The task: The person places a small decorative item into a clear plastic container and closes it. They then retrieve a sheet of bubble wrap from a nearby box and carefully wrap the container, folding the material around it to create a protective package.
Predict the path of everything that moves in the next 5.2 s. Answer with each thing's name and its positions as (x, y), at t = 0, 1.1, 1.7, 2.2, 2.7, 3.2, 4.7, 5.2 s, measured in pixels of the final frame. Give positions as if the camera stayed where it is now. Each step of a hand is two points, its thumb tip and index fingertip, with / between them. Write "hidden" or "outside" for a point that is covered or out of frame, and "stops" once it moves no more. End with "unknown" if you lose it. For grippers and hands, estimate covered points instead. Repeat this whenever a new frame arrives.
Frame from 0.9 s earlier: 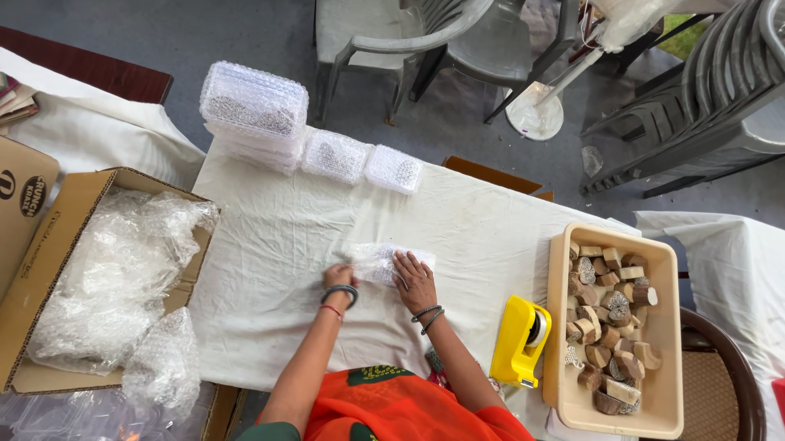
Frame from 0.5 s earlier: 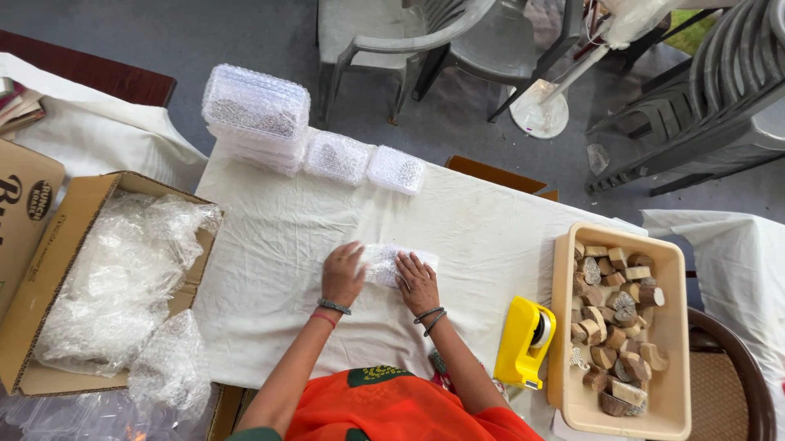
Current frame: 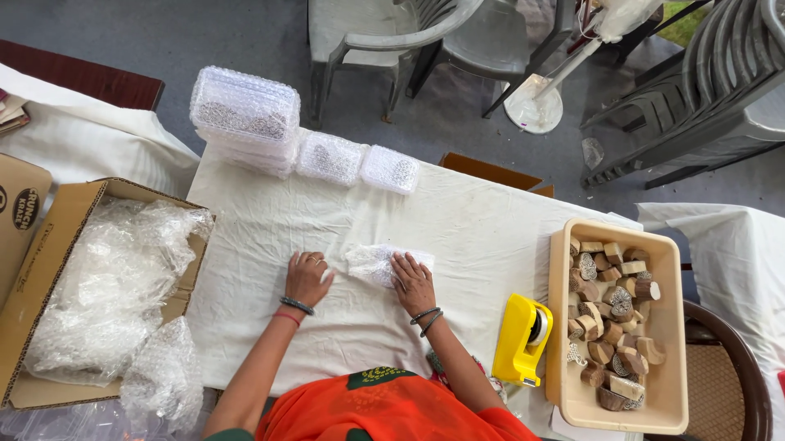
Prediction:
left hand: (334, 274)/(326, 271) (369, 260)/(372, 257) (366, 259)/(362, 253) (387, 257)/(379, 250) (406, 282)/(396, 265) (382, 282)/(380, 257) (386, 283)/(382, 256) (382, 289)/(390, 264)

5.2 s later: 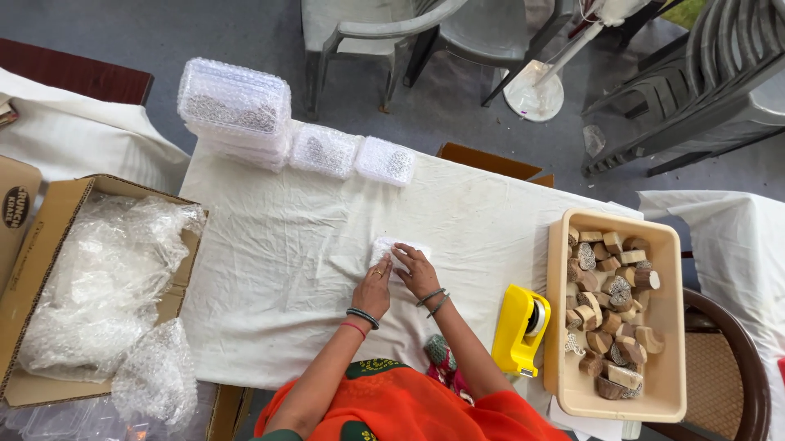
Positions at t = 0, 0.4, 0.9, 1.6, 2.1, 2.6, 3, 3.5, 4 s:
left hand: (380, 282)/(388, 258) (386, 282)/(384, 267) (386, 271)/(384, 268) (388, 291)/(388, 263) (380, 287)/(379, 260) (381, 262)/(388, 249) (378, 267)/(384, 256) (375, 279)/(388, 259) (387, 281)/(386, 265)

